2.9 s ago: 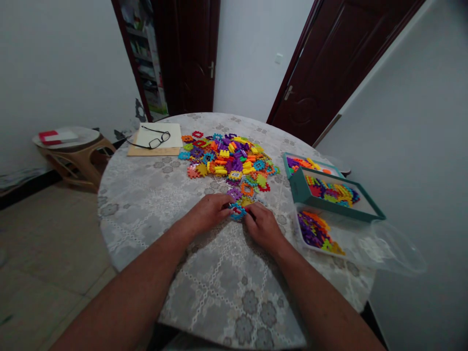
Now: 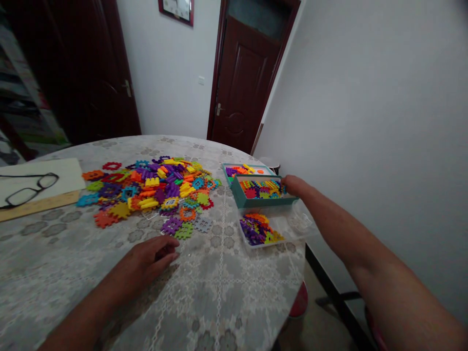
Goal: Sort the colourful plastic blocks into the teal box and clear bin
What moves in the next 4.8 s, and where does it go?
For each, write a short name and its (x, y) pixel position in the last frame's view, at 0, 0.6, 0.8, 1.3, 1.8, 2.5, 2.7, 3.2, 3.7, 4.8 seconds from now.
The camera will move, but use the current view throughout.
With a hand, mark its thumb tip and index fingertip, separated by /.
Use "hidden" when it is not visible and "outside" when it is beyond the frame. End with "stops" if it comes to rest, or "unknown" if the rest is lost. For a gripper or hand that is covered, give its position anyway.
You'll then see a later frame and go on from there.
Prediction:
lime green waffle block: (185, 231) (185, 231) (185, 231) (185, 231) (183, 234) (185, 238) (170, 243) (151, 231) (165, 241) (174, 239)
purple square block: (172, 225) (172, 225) (172, 225) (172, 225) (172, 225) (172, 225) (172, 225) (179, 235) (180, 237) (166, 240)
orange square frame block: (188, 214) (188, 214) (188, 214) (188, 214) (188, 214) (188, 214) (188, 214) (188, 214) (188, 214) (194, 230)
left hand: (179, 254)/(178, 249) (163, 237)/(165, 233) (158, 237)/(163, 232) (163, 239)/(167, 233) (149, 236)/(154, 228) (162, 237)/(163, 230) (170, 244)/(170, 237) (144, 232)/(145, 222) (165, 238)/(166, 229) (163, 238)/(166, 226)
right hand: (286, 190)/(282, 190) (271, 184)/(265, 181) (232, 213)/(224, 211) (202, 235)/(205, 222) (182, 246)/(182, 237) (183, 248)/(183, 238) (168, 256)/(165, 242) (178, 247)/(180, 240) (179, 247)/(177, 237) (193, 237)/(196, 236)

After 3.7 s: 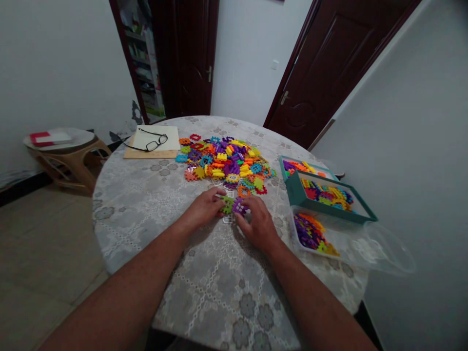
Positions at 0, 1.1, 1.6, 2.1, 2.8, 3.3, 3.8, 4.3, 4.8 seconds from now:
lime green waffle block: (227, 205) (234, 206) (229, 197) (229, 194) (230, 195) (237, 203) (300, 196) (307, 211) (314, 225)
purple square block: (239, 206) (226, 204) (223, 207) (223, 207) (226, 205) (228, 207) (227, 200) (234, 205) (245, 216)
orange square frame block: (244, 192) (248, 205) (233, 208) (235, 208) (235, 205) (236, 212) (233, 204) (240, 209) (251, 221)
left hand: (228, 202)/(228, 196) (226, 202)/(229, 193) (230, 199)/(230, 193) (231, 197)/(229, 194) (235, 208)/(233, 202) (237, 216)/(240, 201) (234, 207)/(234, 192) (237, 214)/(242, 192) (245, 224)/(250, 202)
right hand: (239, 213)/(238, 206) (247, 210)/(250, 211) (235, 220)/(235, 214) (237, 218)/(236, 213) (241, 210)/(240, 201) (245, 210)/(241, 208) (303, 202)/(301, 192) (284, 207)/(282, 199) (248, 227)/(247, 218)

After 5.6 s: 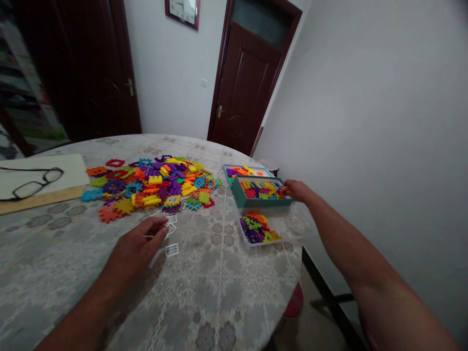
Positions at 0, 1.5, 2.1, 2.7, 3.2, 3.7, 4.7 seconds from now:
small white window pieces: (172, 250) (171, 251) (165, 242) (165, 237) (169, 235) (161, 234) (163, 233)
left hand: (169, 228)/(168, 223) (157, 249)/(161, 242) (156, 249)/(161, 240) (159, 243)/(163, 240) (160, 242)/(167, 237) (150, 241)/(157, 238) (155, 242)/(159, 239)
right hand: (285, 192)/(282, 188) (178, 255)/(178, 249) (173, 244)/(169, 246) (167, 240)/(168, 232) (176, 233)/(177, 233) (167, 236)/(170, 233) (171, 224)/(176, 220)

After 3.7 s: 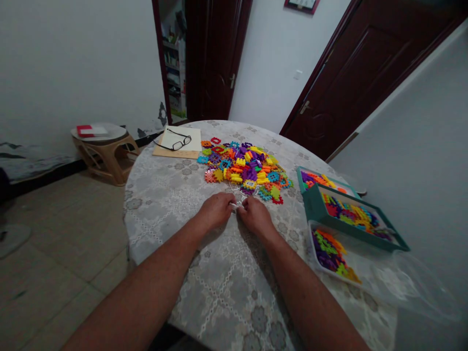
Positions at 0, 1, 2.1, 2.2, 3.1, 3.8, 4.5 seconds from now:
small white window pieces: (237, 205) (238, 204) (239, 208) (240, 208) (239, 201) (394, 279) hidden
left hand: (230, 206)/(235, 207) (233, 209)/(236, 208) (235, 209)/(237, 208) (235, 209)/(238, 209) (239, 205)/(241, 199) (248, 212)/(248, 210) (243, 210)/(247, 209)
right hand: (241, 208)/(243, 207) (245, 201)/(248, 199) (251, 207)/(254, 205) (252, 207)/(254, 205) (240, 210)/(234, 198) (427, 262)/(422, 250) (270, 199)/(273, 188)

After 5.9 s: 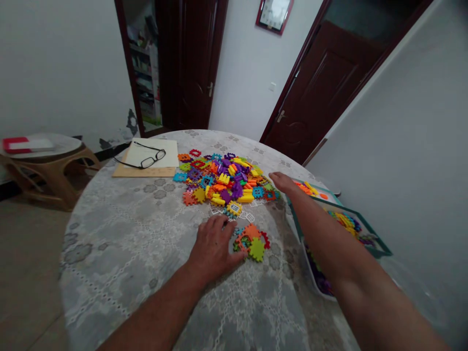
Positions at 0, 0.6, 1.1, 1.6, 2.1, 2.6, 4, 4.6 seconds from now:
lime green toothed tile: (257, 250) (257, 250) (257, 250) (257, 250) (257, 250) (257, 250) (251, 277) (257, 249)
lime green toothed tile: hidden hidden hidden hidden (249, 230) (248, 227) (218, 210) (234, 222)
green square frame block: (244, 245) (240, 245) hidden hidden hidden hidden (230, 264) (230, 264)
left hand: (243, 253)/(238, 226) (245, 259)/(240, 225) (243, 255)/(239, 224) (224, 237)/(232, 215) (232, 231)/(230, 222) (235, 240)/(237, 223) (213, 209)/(215, 205) (229, 222)/(228, 216)
right hand: (269, 173)/(271, 176) (255, 184)/(260, 181) (253, 206)/(254, 208) (238, 248)/(242, 226) (248, 238)/(248, 226) (259, 237)/(251, 227) (245, 267)/(240, 255) (257, 244)/(251, 242)

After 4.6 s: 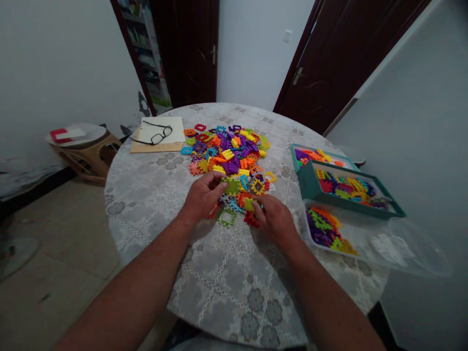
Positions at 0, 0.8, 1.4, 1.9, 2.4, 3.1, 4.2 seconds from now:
lime green toothed tile: (249, 204) (244, 201) (243, 200) (242, 201) (240, 192) (246, 194) (268, 197)
lime green toothed tile: (232, 185) (239, 197) (239, 196) (239, 196) (235, 188) (238, 190) (261, 194)
salmon orange toothed tile: (244, 199) (250, 198) (255, 197) hidden hidden (257, 198) (245, 201)
left hand: (227, 185)/(227, 180) (236, 199)/(235, 198) (238, 200)/(239, 194) (237, 200)/(234, 198) (237, 194)/(236, 193) (242, 198)/(241, 196) (247, 205)/(248, 192)
right hand: (253, 203)/(249, 203) (257, 202)/(249, 196) (259, 197)/(255, 197) (256, 208)/(251, 201) (258, 220)/(256, 213) (261, 201)/(259, 198) (264, 203)/(260, 194)

